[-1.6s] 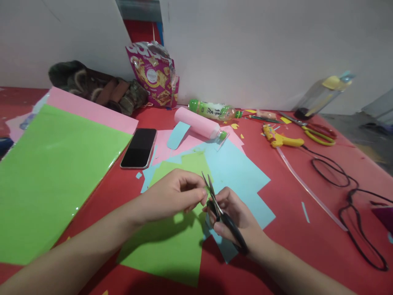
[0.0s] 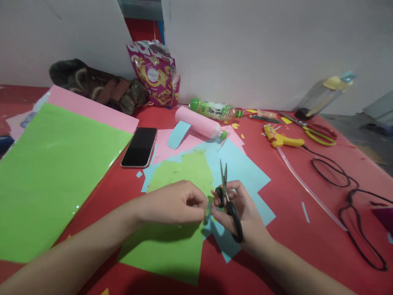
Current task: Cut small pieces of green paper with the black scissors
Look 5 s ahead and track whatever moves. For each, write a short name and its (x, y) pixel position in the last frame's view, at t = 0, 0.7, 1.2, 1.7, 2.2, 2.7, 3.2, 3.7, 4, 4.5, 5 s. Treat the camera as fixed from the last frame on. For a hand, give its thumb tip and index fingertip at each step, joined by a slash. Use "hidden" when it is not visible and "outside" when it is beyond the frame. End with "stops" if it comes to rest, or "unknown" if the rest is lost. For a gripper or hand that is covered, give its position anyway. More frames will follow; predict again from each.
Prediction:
black scissors: (227, 199) (231, 195) (239, 191) (221, 206) (218, 208) (218, 208) (217, 208) (215, 208) (220, 198) (223, 181) (231, 171)
tiny green paper piece: (209, 208) (215, 205) (220, 200) (209, 189) (208, 190) (208, 189) (207, 190) (204, 190) (203, 194) (203, 202) (205, 199)
left hand: (196, 214)/(193, 223) (208, 209)/(207, 222) (217, 201)/(214, 215) (204, 187)/(201, 200) (203, 188)/(201, 202) (201, 190)/(201, 203) (200, 190)/(199, 203) (197, 191)/(193, 203) (197, 193)/(192, 202) (198, 203)/(193, 215) (201, 200)/(198, 210)
right hand: (213, 214)/(225, 192) (214, 204)/(230, 191) (220, 198)/(237, 186) (216, 221)/(221, 202) (215, 228)/(219, 207) (215, 229)/(220, 208) (213, 229)/(220, 209) (210, 227)/(217, 209) (214, 209)/(222, 199) (222, 192)/(224, 178) (236, 181)/(232, 171)

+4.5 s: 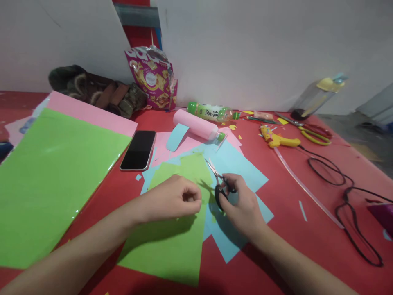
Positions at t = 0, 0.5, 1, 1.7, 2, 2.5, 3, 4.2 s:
black scissors: (220, 182) (229, 172) stops
tiny green paper piece: (201, 202) (203, 200) (207, 201) (210, 200) (210, 200) (210, 200) (210, 200) (220, 192)
left hand: (196, 204)/(192, 216) (200, 201)/(197, 210) (204, 203)/(202, 211) (206, 204)/(206, 206) (207, 200)/(206, 207) (206, 199)/(206, 206) (208, 199)/(207, 208) (203, 193)/(205, 201)
right hand: (220, 192)/(222, 179) (234, 181)/(230, 172) (219, 193)/(212, 189) (215, 201)/(213, 207) (214, 200)/(214, 205) (215, 200)/(217, 206) (215, 199)/(217, 206) (225, 193)/(221, 198)

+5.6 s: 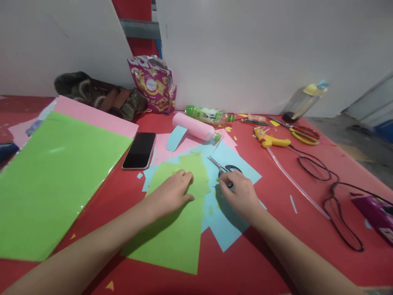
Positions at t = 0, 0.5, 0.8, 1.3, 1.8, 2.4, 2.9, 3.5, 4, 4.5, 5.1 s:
tiny green paper piece: (218, 179) (219, 180) (217, 182) (214, 187) (210, 192) (210, 192) (210, 192) hidden hidden hidden hidden
green paper strip: (198, 184) (196, 180) (195, 170) (203, 172) (204, 177) (207, 178) (206, 177) (214, 175) (220, 171) (211, 172) (211, 174)
left hand: (194, 195)/(191, 188) (191, 185)/(193, 179) (180, 174)/(193, 166) (197, 176)/(195, 179) (201, 177)/(194, 180) (204, 180)/(200, 182) (203, 179)/(199, 180) (204, 191)/(202, 179) (210, 191)/(210, 193) (209, 190)/(208, 200) (208, 187)/(208, 203)
right hand: (223, 181)/(220, 186) (224, 180)/(222, 183) (222, 182)/(219, 186) (218, 186)/(215, 190) (215, 190)/(215, 196) (214, 190)/(218, 198) (213, 190)/(214, 186) (213, 189)/(215, 188) (212, 187)/(216, 188) (210, 188)/(214, 193) (211, 190)/(215, 195)

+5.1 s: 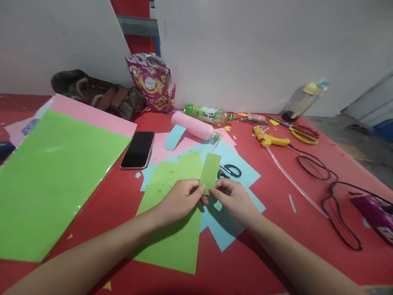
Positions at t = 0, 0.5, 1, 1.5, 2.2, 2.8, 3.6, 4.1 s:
black scissors: (224, 170) (224, 170) (224, 170) (224, 170) (224, 170) (222, 170) (217, 182) (210, 192)
green paper strip: (209, 173) (210, 172) (209, 173) (214, 179) (212, 169) (201, 156) (195, 146) (204, 155)
left hand: (207, 187)/(207, 203) (210, 192)/(208, 202) (208, 193)/(205, 200) (203, 196)/(200, 202) (203, 184)/(198, 195) (195, 172)/(190, 182) (191, 164)/(187, 175) (197, 174)/(192, 185)
right hand: (210, 189)/(214, 194) (209, 189)/(215, 195) (208, 191)/(214, 196) (207, 198)/(206, 198) (215, 182)/(216, 188) (231, 179)/(225, 179) (216, 188)/(221, 188) (212, 199)/(214, 197)

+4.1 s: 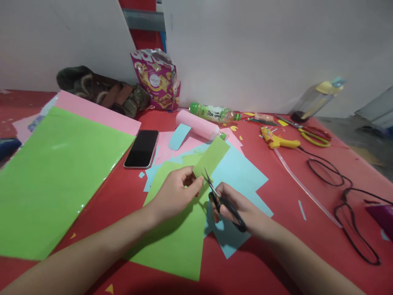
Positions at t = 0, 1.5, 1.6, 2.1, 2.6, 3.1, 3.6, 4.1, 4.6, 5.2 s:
black scissors: (218, 198) (215, 202) (214, 202) (211, 208) (208, 214) (208, 219) (208, 222) (207, 223) (209, 219) (209, 212)
green paper strip: (211, 158) (212, 163) (213, 165) (212, 177) (208, 193) (205, 195) (200, 202) (195, 211) (192, 207) (192, 207)
left hand: (203, 178)/(198, 189) (200, 181)/(193, 189) (198, 183)/(192, 190) (189, 189)/(185, 195) (180, 198)/(173, 201) (178, 200)/(171, 201) (178, 210)/(172, 211) (176, 214)/(169, 213) (177, 203)/(171, 204) (180, 195)/(173, 195)
right hand: (220, 207)/(220, 203) (208, 215)/(221, 207) (207, 216)/(221, 208) (207, 226)/(222, 213) (206, 238)/(224, 221) (218, 232)/(222, 224) (215, 236)/(221, 228) (210, 242)/(223, 227) (213, 234)/(224, 222) (215, 225)/(225, 214)

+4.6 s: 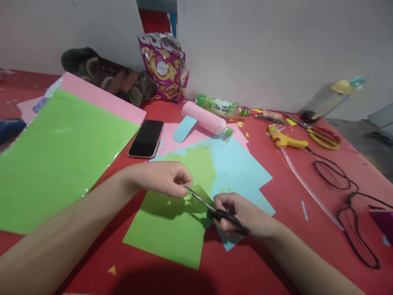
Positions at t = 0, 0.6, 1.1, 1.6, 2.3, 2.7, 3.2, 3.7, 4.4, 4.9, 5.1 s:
black scissors: (214, 211) (216, 204) (230, 184) (234, 183) (231, 186) (228, 189) (232, 186) (227, 189) (224, 191) (221, 197) (222, 195)
small green paper cutout: (189, 186) (189, 184) (203, 189) (216, 194) (216, 195) (214, 199) (216, 195) (214, 201) (197, 162) (206, 165) (209, 169)
left hand: (182, 194)/(176, 194) (185, 186)/(178, 186) (201, 187)/(194, 192) (214, 193)/(208, 202) (214, 197)/(208, 206) (208, 200)/(208, 208) (212, 196)/(209, 204) (208, 199)/(206, 207) (196, 156)/(190, 167) (204, 163)/(198, 173) (205, 168)/(202, 179)
right hand: (219, 227)/(228, 216) (221, 218)/(230, 208) (215, 196)/(231, 187) (218, 192)/(237, 185) (218, 197)/(234, 187) (217, 203)/(231, 189) (218, 198)/(235, 186) (214, 206)/(230, 189) (224, 195)/(226, 193) (234, 221)/(222, 199) (236, 217)/(222, 198)

